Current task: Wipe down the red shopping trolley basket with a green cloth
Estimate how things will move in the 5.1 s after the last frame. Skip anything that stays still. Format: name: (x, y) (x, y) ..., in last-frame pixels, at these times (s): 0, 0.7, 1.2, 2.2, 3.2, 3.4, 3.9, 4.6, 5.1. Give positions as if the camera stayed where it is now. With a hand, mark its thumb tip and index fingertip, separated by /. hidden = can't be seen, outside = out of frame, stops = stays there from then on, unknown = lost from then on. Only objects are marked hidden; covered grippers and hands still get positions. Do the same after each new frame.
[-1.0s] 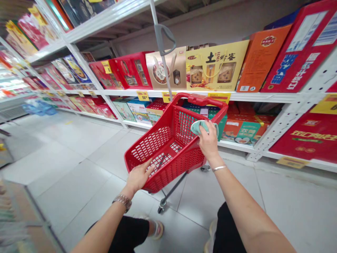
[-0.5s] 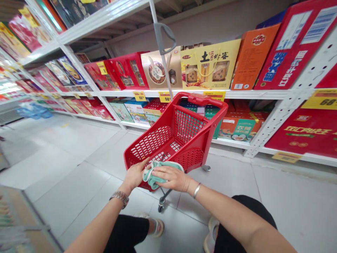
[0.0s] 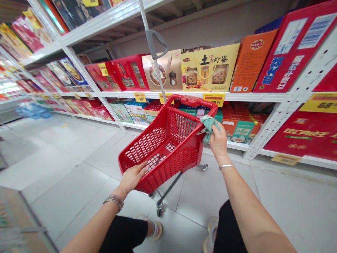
red shopping trolley: (164, 144) (161, 141) (159, 144) (156, 148) (156, 153) (155, 152) (150, 153) (146, 151) (135, 155)
green cloth: (209, 127) (151, 188) (186, 144) (179, 147) (193, 131) (181, 142) (185, 137) (166, 155) (137, 161)
left hand: (131, 168)/(132, 164) (132, 165)/(134, 162) (128, 168)/(131, 166) (128, 170)/(132, 169) (125, 180)/(130, 179) (111, 175)/(115, 171) (134, 154)/(137, 151) (113, 160)/(122, 161) (109, 192)/(115, 170)
right hand: (197, 132)/(192, 124) (137, 196)/(137, 199) (177, 146)/(171, 145) (167, 151)/(161, 152) (168, 140)/(163, 142) (155, 151)/(151, 153) (160, 141)/(157, 143) (155, 157)/(149, 164) (129, 166)/(118, 168)

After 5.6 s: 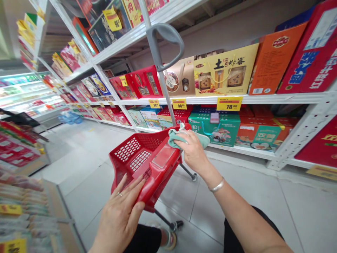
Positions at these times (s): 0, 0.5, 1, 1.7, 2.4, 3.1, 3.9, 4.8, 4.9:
red shopping trolley: (147, 163) (151, 162) (161, 153) (170, 152) (178, 153) (179, 167) (174, 181) (167, 201) (169, 198)
green cloth: (185, 138) (191, 136) (183, 159) (185, 142) (212, 152) (179, 169) (197, 172) (187, 190) (164, 200)
left hand: (123, 202)/(133, 180) (110, 212)/(125, 190) (92, 174)/(102, 165) (126, 160)/(135, 152) (119, 155)/(126, 155) (121, 170)/(130, 167) (97, 209)/(114, 198) (81, 218)/(96, 196) (85, 214)/(98, 194)
right hand: (164, 144)/(153, 144) (179, 141)/(169, 142) (178, 162)/(162, 168) (169, 151)/(157, 142) (199, 157)/(189, 156) (159, 189)/(161, 185) (175, 184)/(168, 171) (163, 202)/(157, 191) (141, 215)/(134, 198)

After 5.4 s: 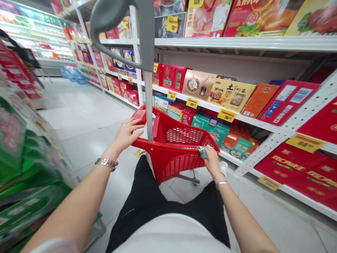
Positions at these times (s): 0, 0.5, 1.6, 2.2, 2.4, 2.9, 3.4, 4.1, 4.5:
green cloth: (203, 153) (148, 148) (175, 149) (191, 154) (191, 157) (213, 165) (173, 149) (204, 162) (187, 154)
left hand: (127, 132)/(130, 129) (129, 132)/(132, 129) (127, 132)/(130, 129) (153, 148)/(154, 143) (157, 140)/(153, 136) (156, 135)/(152, 138) (147, 135)/(142, 139) (146, 131)/(142, 136) (149, 134)/(146, 137)
right hand: (187, 156)/(184, 148) (137, 158)/(128, 154) (160, 151)/(158, 145) (175, 153)/(174, 150) (177, 156)/(174, 149) (196, 163)/(195, 158) (147, 148)/(149, 145) (174, 158)/(174, 153) (153, 151)/(156, 147)

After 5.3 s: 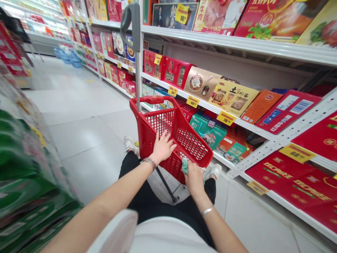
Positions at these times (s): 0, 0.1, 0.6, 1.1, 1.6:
green cloth: (186, 166) (179, 166) (169, 176) (181, 176) (158, 170)
left hand: (160, 145)/(158, 143) (160, 148)/(158, 149) (146, 145)/(149, 146) (160, 157)/(160, 152) (142, 148)/(144, 145)
right hand: (169, 170)/(170, 163) (162, 172)/(164, 163) (158, 183)/(152, 174) (169, 180)/(165, 176) (144, 177)/(144, 170)

